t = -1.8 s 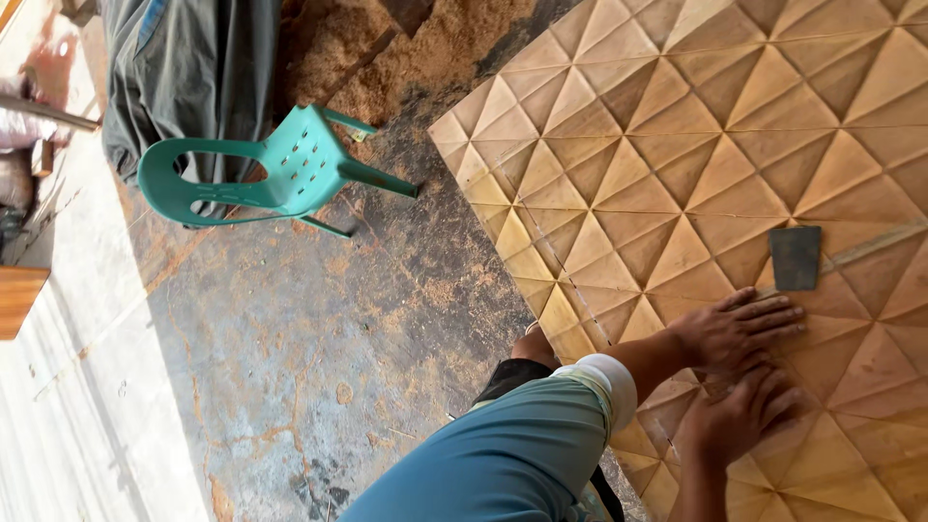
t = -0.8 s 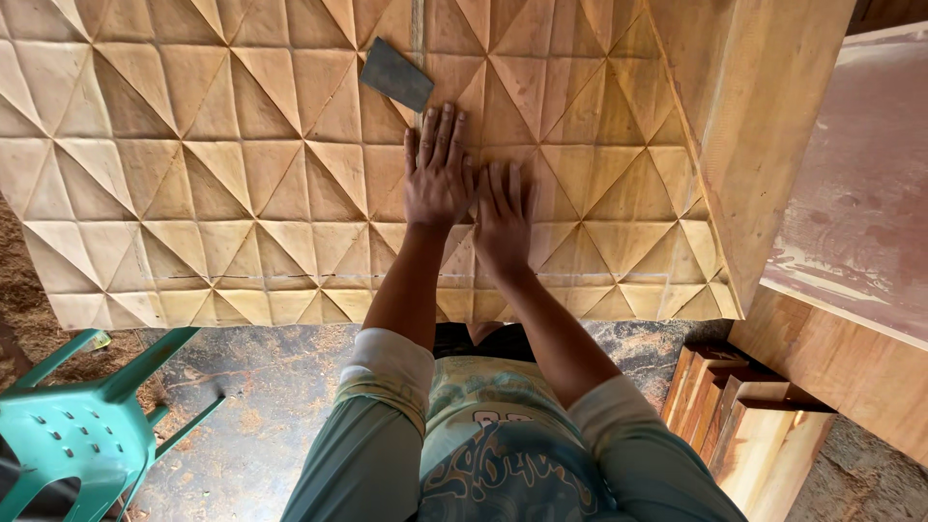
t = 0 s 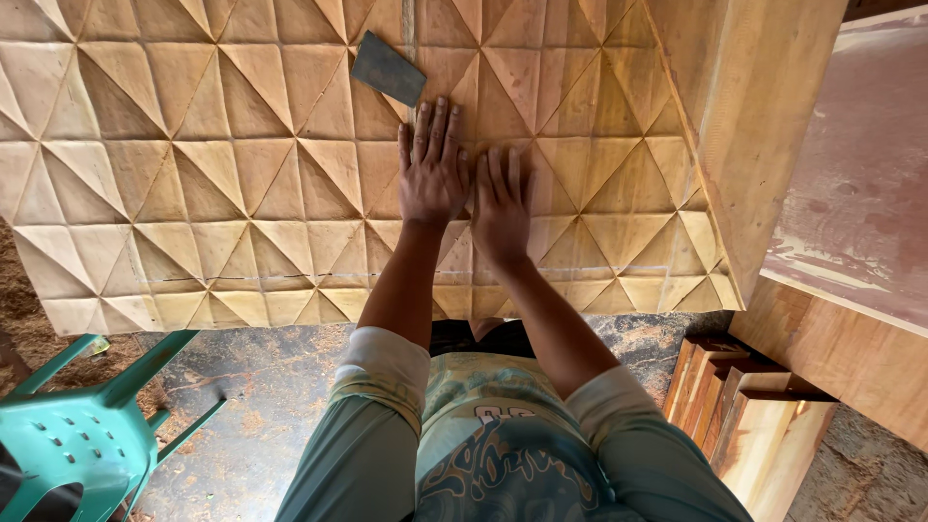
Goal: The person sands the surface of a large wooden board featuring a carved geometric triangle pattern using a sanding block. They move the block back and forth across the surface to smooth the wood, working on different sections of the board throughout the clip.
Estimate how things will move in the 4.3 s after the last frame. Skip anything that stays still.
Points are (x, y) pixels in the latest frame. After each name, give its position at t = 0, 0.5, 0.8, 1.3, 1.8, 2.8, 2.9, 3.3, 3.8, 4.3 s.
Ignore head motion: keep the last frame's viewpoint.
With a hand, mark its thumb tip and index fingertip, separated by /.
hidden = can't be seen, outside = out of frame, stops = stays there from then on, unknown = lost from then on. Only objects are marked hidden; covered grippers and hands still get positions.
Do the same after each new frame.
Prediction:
left hand: (463, 153)/(454, 109) (463, 153)/(455, 108) (462, 153)/(453, 109) (460, 155)/(452, 110) (456, 153)/(452, 111) (480, 164)/(481, 114) stops
right hand: (487, 210)/(483, 175) (490, 225)/(483, 180) (482, 214)/(482, 178) (463, 222)/(477, 180) (461, 222)/(483, 183) (462, 199)/(517, 182) (465, 197)/(519, 180) (477, 189)/(529, 172) (467, 196)/(518, 175) (461, 197)/(513, 175)

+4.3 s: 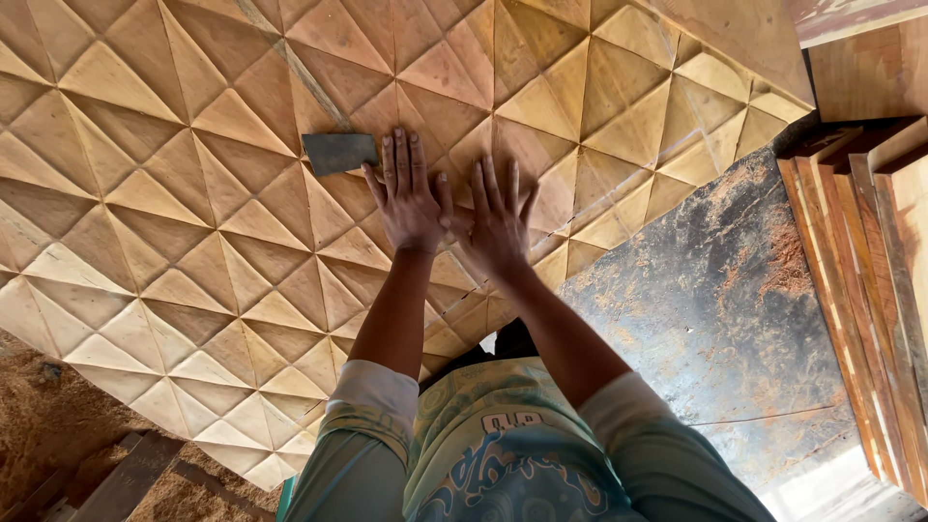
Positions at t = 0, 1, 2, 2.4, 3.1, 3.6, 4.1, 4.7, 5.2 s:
right hand: (444, 211)/(479, 159) (441, 220)/(474, 161) (442, 208)/(477, 155) (442, 210)/(482, 157) (431, 198)/(486, 143) (435, 219)/(486, 161) (451, 209)/(503, 151) (449, 217)/(495, 160) (447, 208)/(494, 150)

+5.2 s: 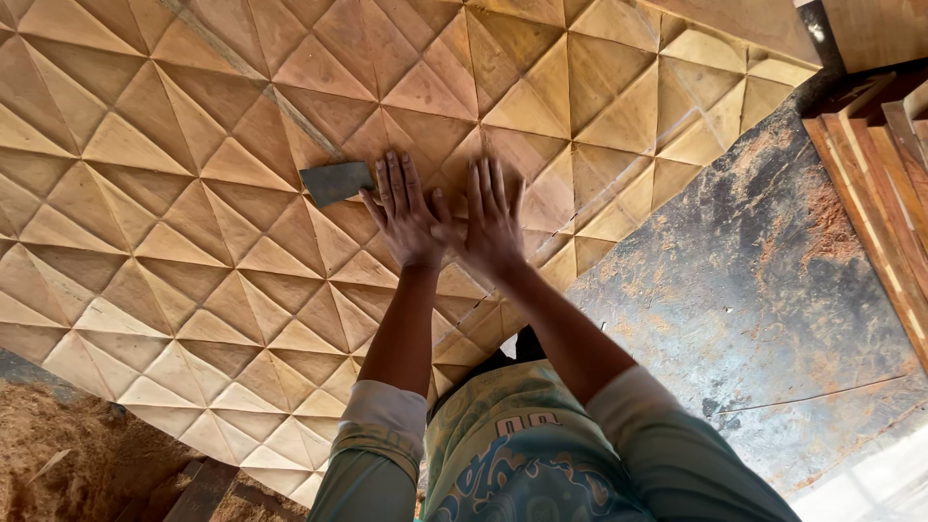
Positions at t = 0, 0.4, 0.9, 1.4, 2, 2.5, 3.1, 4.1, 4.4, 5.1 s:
left hand: (435, 187)/(402, 152) (437, 185)/(403, 149) (448, 191)/(417, 152) (456, 191)/(421, 155) (502, 182)/(456, 163) (526, 172)/(471, 141) (521, 191)/(460, 164) (532, 141)/(478, 134) (531, 135)/(476, 131) (512, 131)/(455, 114)
right hand: (433, 225)/(476, 163) (442, 231)/(469, 175) (466, 241)/(473, 187) (485, 230)/(483, 183) (552, 198)/(542, 155) (547, 170)/(537, 127) (551, 169)/(539, 138) (563, 81)/(553, 22) (552, 84)/(558, 1) (541, 83)/(551, 5)

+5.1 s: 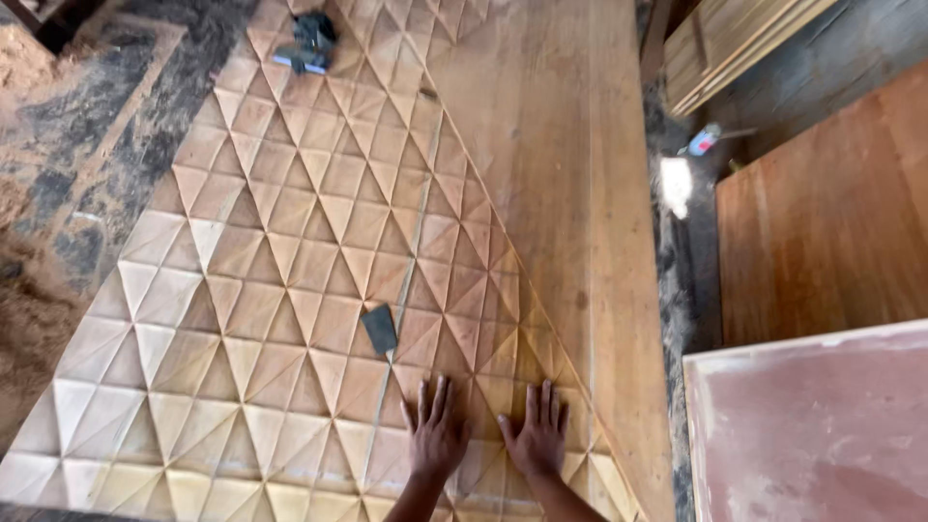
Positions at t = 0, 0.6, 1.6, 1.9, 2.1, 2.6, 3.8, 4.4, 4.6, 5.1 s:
left hand: (464, 424)/(445, 382) (452, 442)/(431, 399) (456, 437)/(435, 398) (459, 424)/(438, 389) (462, 424)/(441, 390) (456, 429)/(437, 393) (456, 466)/(445, 422) (460, 447)/(449, 410) (449, 470)/(443, 428) (454, 469)/(443, 430)
right hand: (499, 417)/(532, 387) (492, 417)/(523, 384) (497, 417)/(528, 385) (499, 418)/(529, 384) (500, 415)/(531, 382) (498, 413)/(529, 382) (510, 439)/(540, 405) stops

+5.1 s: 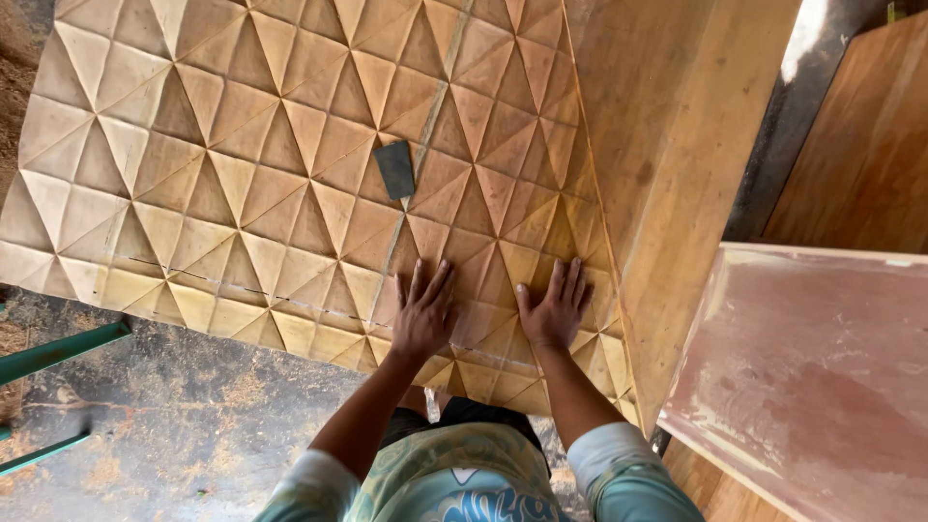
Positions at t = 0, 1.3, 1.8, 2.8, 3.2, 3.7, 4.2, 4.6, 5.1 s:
small reddish-brown sanding block: hidden (422, 260) (419, 251) (420, 273) (420, 273) (414, 267) (419, 245) (420, 243) (429, 236)
left hand: (459, 302)/(454, 264) (441, 302)/(428, 261) (454, 296)/(421, 251) (359, 257)/(327, 216) (290, 209)/(238, 182) (285, 208)/(240, 179) (283, 193)/(235, 166) stops
right hand: (521, 283)/(560, 258) (521, 289)/(560, 262) (512, 281)/(550, 255) (517, 288)/(552, 264) (406, 329)/(432, 284) (364, 312)/(396, 264) (365, 278)/(408, 239) stops

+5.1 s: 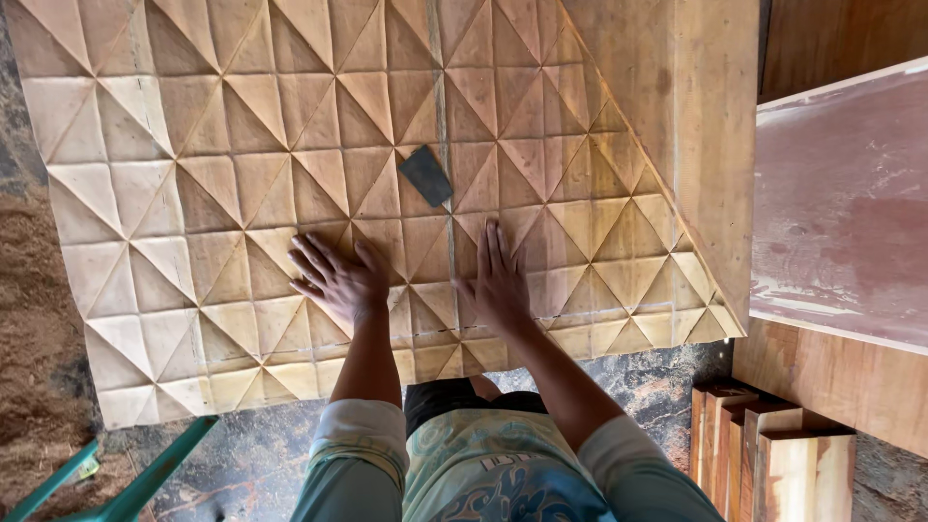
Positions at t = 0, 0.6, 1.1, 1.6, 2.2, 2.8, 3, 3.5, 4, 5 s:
small reddish-brown sanding block: (492, 226) (490, 228) (493, 219) (499, 235) (496, 214) (511, 245) (503, 220) (500, 223) hidden hidden
right hand: (454, 288)/(487, 240) (456, 281)/(487, 234) (460, 283)/(492, 237) (459, 285)/(494, 236) (464, 282)/(498, 231) (468, 299)/(507, 247) (463, 281)/(502, 232) (468, 274)/(499, 228) (460, 279)/(490, 231) (467, 288)/(472, 235)

